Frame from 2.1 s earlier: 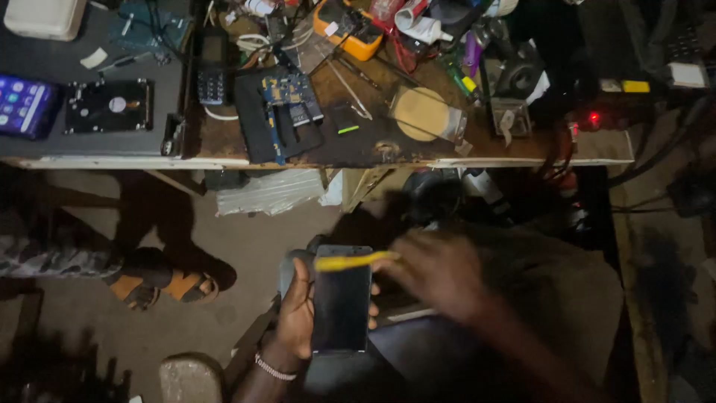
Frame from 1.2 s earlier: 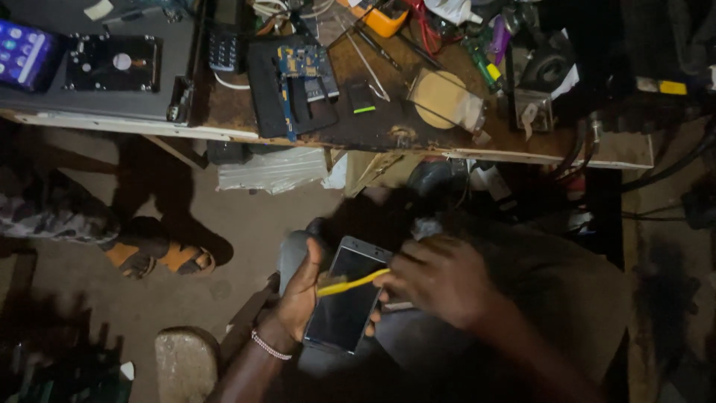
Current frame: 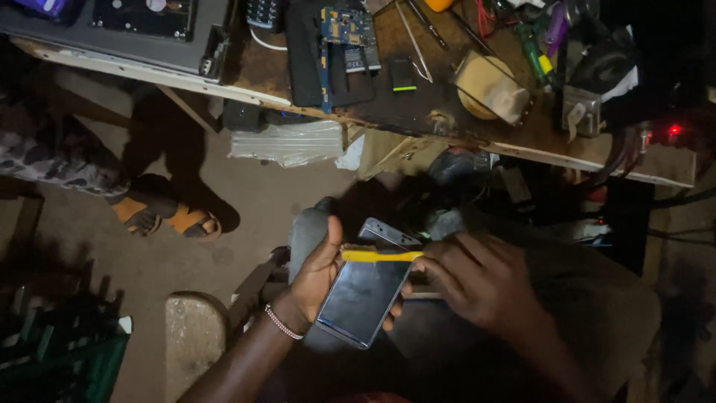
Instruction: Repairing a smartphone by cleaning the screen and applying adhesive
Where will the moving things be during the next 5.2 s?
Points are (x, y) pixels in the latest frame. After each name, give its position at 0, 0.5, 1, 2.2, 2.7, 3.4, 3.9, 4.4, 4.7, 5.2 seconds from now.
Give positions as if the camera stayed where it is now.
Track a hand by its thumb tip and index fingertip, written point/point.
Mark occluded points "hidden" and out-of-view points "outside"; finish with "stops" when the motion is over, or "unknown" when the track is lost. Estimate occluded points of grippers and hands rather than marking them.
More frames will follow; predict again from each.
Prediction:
gray smartphone: (368, 284) (367, 276) (344, 247) (332, 235) (353, 255) (356, 257) (350, 252) (363, 264) (340, 243) (344, 246)
yellow toothbrush: (389, 257) (364, 301) (357, 306) (411, 269) (434, 222) (430, 223) (457, 202) (398, 228) (449, 202) (423, 216)
left hand: (332, 219)/(394, 276) (335, 225)/(405, 246) (303, 206)/(380, 219) (333, 229)/(362, 199) (361, 250)/(381, 237) (364, 251)/(379, 248) (356, 246)/(377, 237) (370, 262)/(387, 254) (348, 239)/(363, 221) (346, 238)/(371, 221)
right hand: (426, 265)/(420, 265) (400, 311)/(389, 299) (388, 311)/(388, 306) (434, 268)/(447, 264) (455, 233)/(473, 228) (444, 231)/(455, 224) (471, 215)/(479, 214) (413, 237)/(423, 236) (459, 215)/(473, 212) (441, 229)/(445, 224)

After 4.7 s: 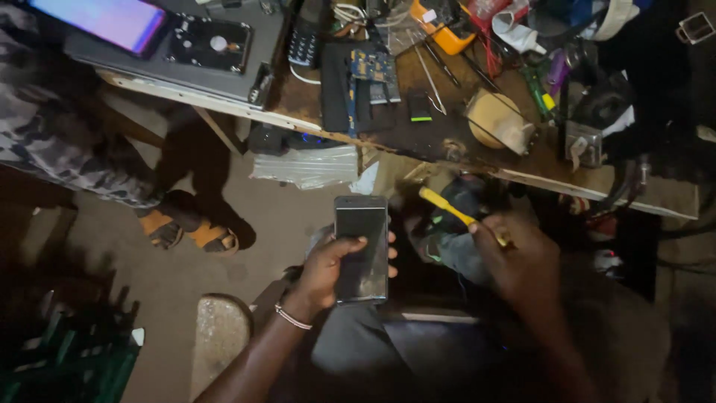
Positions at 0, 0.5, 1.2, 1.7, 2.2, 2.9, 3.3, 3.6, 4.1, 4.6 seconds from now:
gray smartphone: (361, 249) (365, 252) (369, 259) (370, 258) (368, 258) (371, 260) stops
yellow toothbrush: (462, 216) (438, 228) (428, 234) (416, 241) (415, 240) (424, 235) (424, 237) stops
left hand: (370, 244)/(383, 229) (367, 244)/(390, 231) (374, 252)/(398, 247) stops
right hand: (471, 227)/(484, 225) (454, 239)/(458, 236) (442, 244)/(445, 244) (431, 251)/(435, 250) (429, 250)/(433, 249) (440, 245)/(440, 244) (441, 246)/(442, 242) (438, 251)/(439, 243) stops

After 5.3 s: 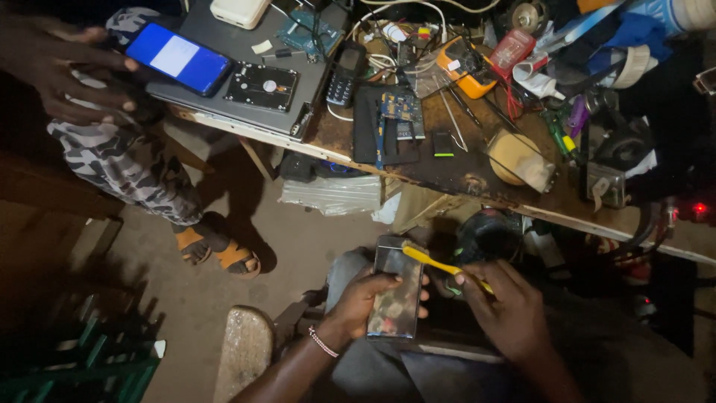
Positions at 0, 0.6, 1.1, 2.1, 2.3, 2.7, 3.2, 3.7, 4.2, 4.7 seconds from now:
gray smartphone: (396, 287) (396, 287) (394, 284) (388, 277) (389, 276) (387, 275) (392, 279) (389, 280) stops
yellow toothbrush: (446, 268) (447, 263) (474, 252) (455, 286) (466, 265) (450, 275) (474, 259) (446, 256) (479, 236) (607, 168)
left hand: (399, 282)/(425, 279) (401, 280)/(426, 279) (398, 276)/(420, 263) (391, 274)/(411, 258) (392, 268)/(415, 260) (388, 273)/(405, 269) (397, 269)/(417, 251) (392, 269)/(413, 252) (386, 266)/(410, 249) (383, 265)/(408, 248)
right hand: (463, 279)/(464, 275) (466, 273)/(469, 270) (494, 266)/(499, 268) (478, 295)/(484, 300) (489, 277)/(490, 271) (472, 283)/(476, 282) (470, 280)/(481, 266) (458, 283)/(455, 265) (482, 261)/(486, 246) (631, 214)/(621, 204)

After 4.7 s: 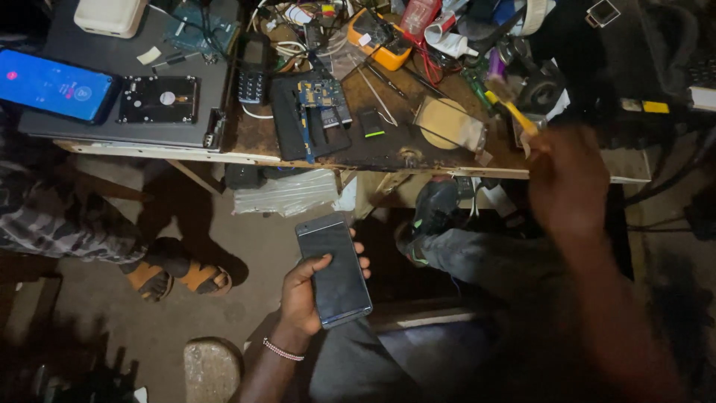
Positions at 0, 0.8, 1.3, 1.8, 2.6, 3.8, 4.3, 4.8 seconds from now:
yellow toothbrush: (519, 115) (463, 98) stops
green-handled screwdriver: (479, 91) hidden hidden hidden hidden hidden (581, 90) (485, 332)
right hand: (546, 156)/(537, 148) (487, 88)/(496, 87) (483, 93)/(496, 72) (510, 86)/(499, 82) (490, 94)/(498, 79) (481, 80)/(494, 82) (572, 39)/(552, 40) (454, 330)/(422, 293)

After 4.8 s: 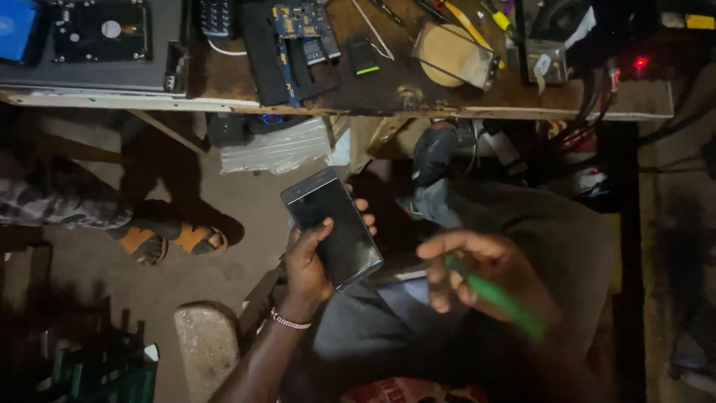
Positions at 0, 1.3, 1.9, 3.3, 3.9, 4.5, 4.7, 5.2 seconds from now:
green-handled screwdriver: (494, 297) (406, 268) (401, 271) (390, 262) stops
left hand: (332, 222)/(348, 190) (328, 215)/(338, 185) (325, 215)/(339, 189) (338, 220)/(352, 206) (335, 221)/(351, 206) (338, 208)/(363, 203) (333, 213)/(359, 208) (334, 213)/(357, 208)
right hand: (460, 295)/(423, 255) (374, 247)/(376, 223) (370, 250)/(366, 238) (363, 246)/(361, 223) (365, 243)/(365, 223) (365, 245)/(366, 223) (366, 246)/(365, 223) (364, 240)/(367, 223)

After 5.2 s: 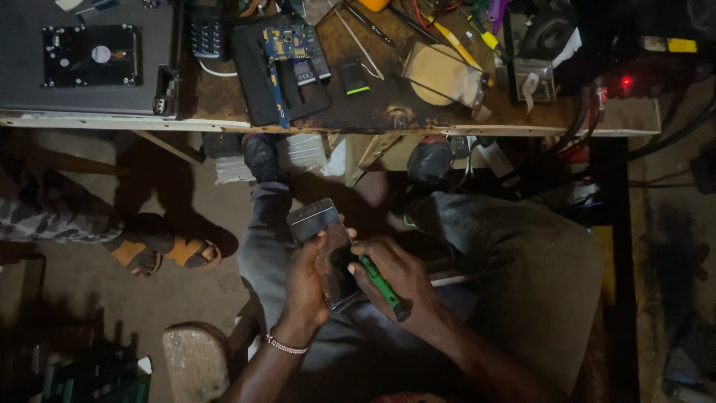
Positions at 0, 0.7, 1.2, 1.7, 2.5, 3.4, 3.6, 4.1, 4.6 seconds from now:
green-handled screwdriver: (380, 283) (381, 283) (379, 283) (381, 283) (381, 282) (382, 284) (382, 283) (388, 285) (394, 289)
right hand: (353, 260)/(357, 243) (353, 264)/(353, 243) (355, 269)/(353, 253) (355, 267)/(354, 251) (356, 269)/(355, 251) (356, 269)/(355, 252) (357, 268)/(356, 251) (362, 263)/(358, 252) (368, 255)/(362, 234)

